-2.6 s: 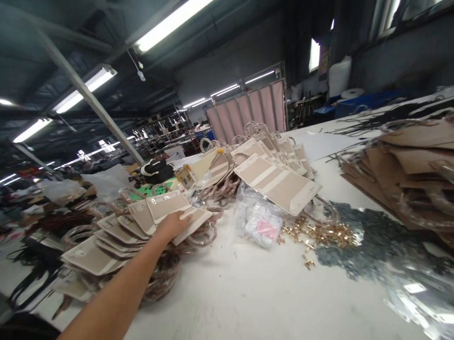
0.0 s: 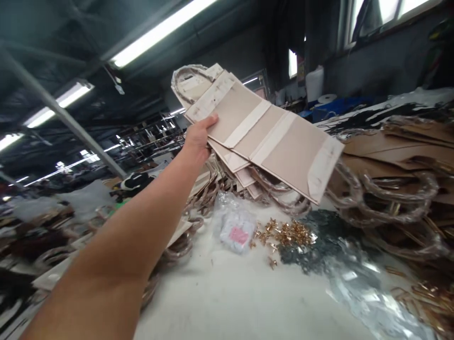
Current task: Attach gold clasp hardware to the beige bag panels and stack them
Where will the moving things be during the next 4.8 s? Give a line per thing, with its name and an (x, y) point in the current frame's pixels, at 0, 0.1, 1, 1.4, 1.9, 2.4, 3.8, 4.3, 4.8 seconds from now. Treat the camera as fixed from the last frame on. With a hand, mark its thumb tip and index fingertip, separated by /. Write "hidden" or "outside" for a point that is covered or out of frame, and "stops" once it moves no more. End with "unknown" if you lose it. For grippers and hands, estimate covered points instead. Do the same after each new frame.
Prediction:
beige bag panel with handles: (264, 134) (274, 158) outside outside outside outside hidden hidden outside
bundle of beige bag panels: (234, 165) (228, 184) (227, 258) (226, 294) outside outside hidden hidden outside
left hand: (216, 115)/(215, 114) (203, 119)/(204, 118) unknown

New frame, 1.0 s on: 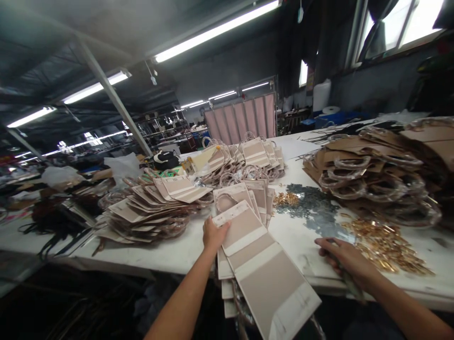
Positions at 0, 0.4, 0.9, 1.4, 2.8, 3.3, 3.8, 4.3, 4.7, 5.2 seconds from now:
beige bag panel with handles: (267, 227) (260, 272) (343, 267) (344, 280) (323, 324) outside outside outside outside (297, 336)
bundle of beige bag panels: (245, 193) (243, 212) (246, 237) (238, 233) (274, 212) (274, 212) (237, 235) (228, 227) (224, 225) (224, 225)
dark-handled metal hand tool: (344, 274) (300, 260) (400, 276) (405, 280) hidden hidden hidden hidden outside (372, 329)
right hand: (316, 239)/(320, 253) (285, 265)/(285, 259) (371, 270)/(368, 265) (369, 272)/(368, 265) outside outside unknown

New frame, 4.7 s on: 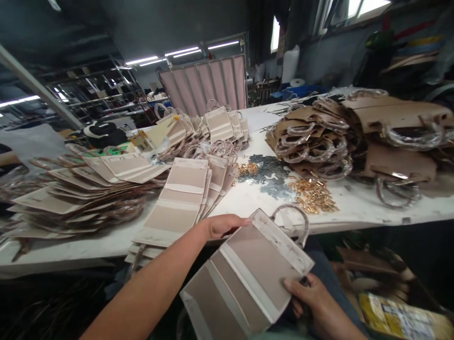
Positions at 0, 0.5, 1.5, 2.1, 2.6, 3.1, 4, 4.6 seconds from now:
beige bag panel with handles: (243, 281) (242, 275) (237, 261) (235, 253) (235, 253) (234, 256) stops
dark-handled metal hand tool: (304, 281) (292, 259) (277, 227) (271, 226) (268, 226) (287, 189) (285, 189) hidden
left hand: (254, 222)/(252, 237) (262, 224)/(264, 220) (254, 217)/(252, 212) (260, 234)/(255, 216) (259, 232)/(256, 216) (261, 235)/(256, 216) (261, 236)/(255, 216) (264, 240)/(254, 223)
right hand: (285, 280)/(284, 291) (290, 267)/(286, 257) (270, 226)/(265, 216) (266, 224)/(261, 216) (265, 225)/(258, 215) (282, 193)/(281, 190) (278, 196)/(278, 198) unknown

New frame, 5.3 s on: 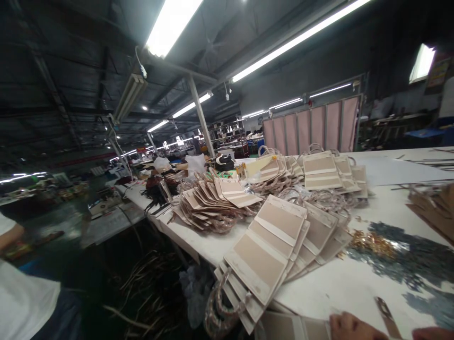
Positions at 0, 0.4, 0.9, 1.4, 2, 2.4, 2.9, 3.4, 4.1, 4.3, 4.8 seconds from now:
dark-handled metal hand tool: hidden hidden (439, 283) (403, 255) (391, 251) (395, 252) (396, 251) outside outside outside outside
small silver backing plate: hidden hidden (410, 339) (411, 339) (407, 333) (407, 339) outside outside outside stops
small dark metal washer: hidden hidden hidden hidden hidden hidden (390, 255) (425, 329) outside stops

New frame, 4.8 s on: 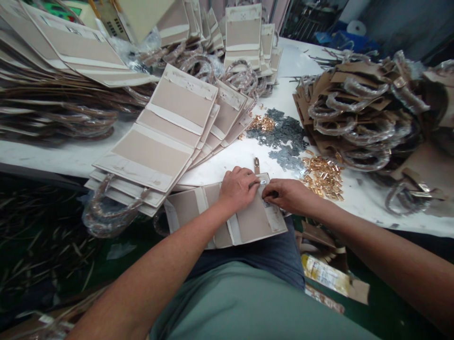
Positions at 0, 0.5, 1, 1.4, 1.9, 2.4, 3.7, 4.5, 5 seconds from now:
beige bag panel with handles: (226, 213) (226, 214) (227, 213) (227, 219) (228, 220) (229, 223) (229, 219) (230, 224) (228, 217)
dark-handled metal hand tool: (274, 195) (288, 168) (279, 167) (278, 166) (290, 158) (276, 166) (284, 163) (277, 167) (279, 168)
left hand: (257, 185)/(258, 184) (258, 184)/(259, 184) (258, 183)/(259, 183) (254, 180)/(249, 178) (256, 177)/(247, 182) (256, 177)/(248, 182) (253, 178)/(248, 183) (255, 177)/(248, 182) (276, 248)/(271, 208)
right hand: (268, 198)/(265, 200) (307, 136)/(306, 155) (285, 141)/(289, 159) (267, 154)/(268, 174) (289, 136)/(292, 159) (271, 146)/(279, 165) (271, 151)/(279, 170) (269, 153)/(275, 169) (268, 154)/(273, 170)

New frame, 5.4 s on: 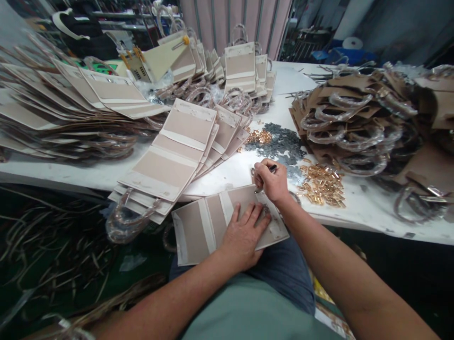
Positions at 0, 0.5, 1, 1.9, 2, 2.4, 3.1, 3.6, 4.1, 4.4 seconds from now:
beige bag panel with handles: (227, 224) (227, 222) (228, 220) (225, 223) (226, 224) (223, 222) (227, 219) (226, 211) (199, 261) (241, 247)
dark-handled metal hand tool: (267, 175) (267, 175) (289, 194) (262, 199) (272, 197) (252, 208) (281, 199) (379, 237) (393, 217) (360, 214)
left hand: (266, 247)/(271, 216) (263, 246)/(270, 216) (263, 246)/(270, 215) (261, 246)/(269, 214) (261, 248)/(268, 216) (261, 244)/(270, 215) (260, 249)/(269, 216) (241, 228)/(249, 204) (127, 212)/(160, 174) (190, 201)/(215, 178)
right hand: (255, 163)/(263, 177) (254, 164)/(261, 178) (297, 172)/(299, 185) (250, 190)/(259, 203) (257, 183)/(264, 199) (241, 203)/(250, 216) (267, 187)/(275, 202) (365, 209)/(356, 226) (354, 189)/(319, 176) (310, 201)/(343, 147)

